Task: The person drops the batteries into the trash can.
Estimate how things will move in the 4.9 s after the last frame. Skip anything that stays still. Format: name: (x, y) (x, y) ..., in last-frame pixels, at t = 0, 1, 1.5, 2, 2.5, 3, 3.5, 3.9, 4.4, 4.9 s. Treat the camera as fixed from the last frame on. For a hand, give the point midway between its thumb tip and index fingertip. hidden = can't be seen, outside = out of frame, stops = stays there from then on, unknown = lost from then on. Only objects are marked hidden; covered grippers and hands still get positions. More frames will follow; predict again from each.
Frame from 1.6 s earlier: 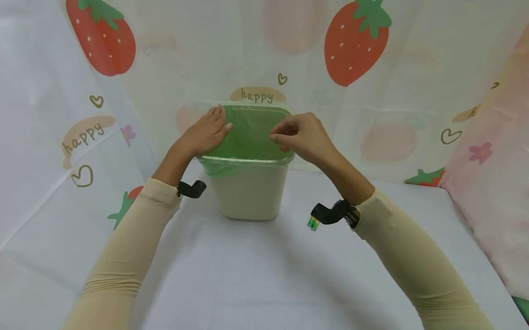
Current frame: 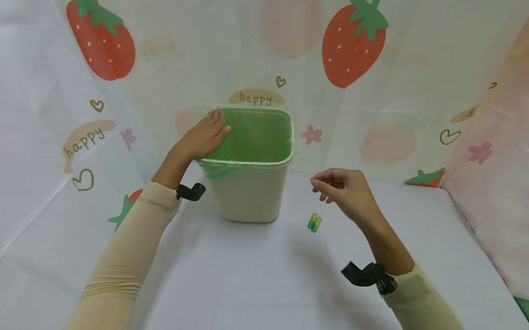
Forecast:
green and yellow battery: (317, 225) (317, 225) (317, 225) (317, 225) (317, 225) (317, 225) (317, 224) (318, 225) (323, 224) (327, 208)
right hand: (305, 182) (316, 201) (318, 211) (316, 217) (314, 219) (313, 221) (312, 224) (313, 225) (316, 222) (320, 207)

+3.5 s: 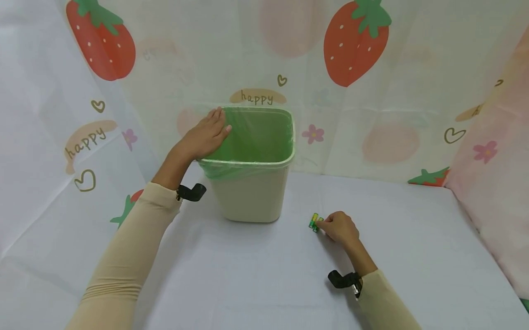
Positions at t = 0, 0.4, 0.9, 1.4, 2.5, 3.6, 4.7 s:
green and yellow battery: (318, 225) (320, 226) (325, 224) (329, 208) (328, 180) (314, 153) (284, 129)
right hand: (314, 223) (315, 225) (318, 222) (322, 207) (319, 183) (306, 157) (281, 133)

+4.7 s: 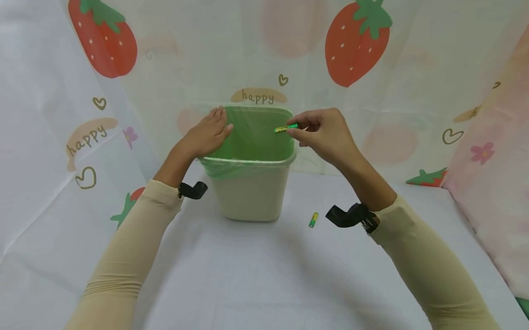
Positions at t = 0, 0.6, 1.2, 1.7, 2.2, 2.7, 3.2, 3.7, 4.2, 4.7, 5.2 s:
green and yellow battery: (286, 128) (267, 124) (257, 129) (251, 133) hidden hidden hidden hidden hidden hidden hidden
right hand: (282, 133) (266, 128) (256, 133) (250, 135) (246, 136) (252, 136) (261, 141) (280, 151) (296, 165) (305, 179) (312, 189)

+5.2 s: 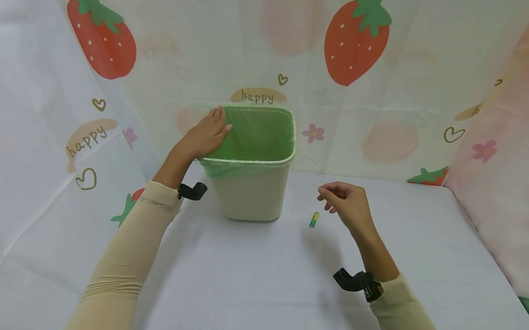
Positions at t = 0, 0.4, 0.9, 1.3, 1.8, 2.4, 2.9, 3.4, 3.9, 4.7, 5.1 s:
green and yellow battery: (314, 219) (314, 219) (314, 219) (314, 219) (314, 219) (315, 220) (315, 220) (313, 225) (316, 222) (326, 186) (328, 161)
right hand: (311, 188) (315, 197) (316, 207) (315, 211) (313, 214) (310, 215) (309, 218) (308, 224) (309, 220) (320, 187) (321, 164)

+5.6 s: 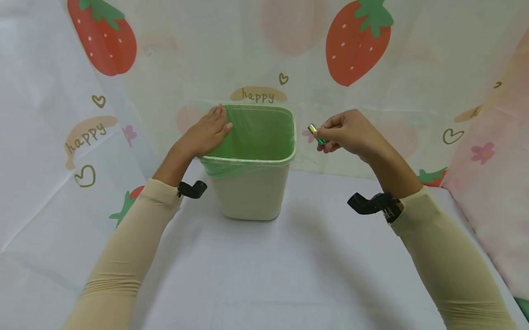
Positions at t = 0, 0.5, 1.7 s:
green and yellow battery: (317, 135) (289, 124) (260, 131)
right hand: (307, 139) (284, 130) (258, 129)

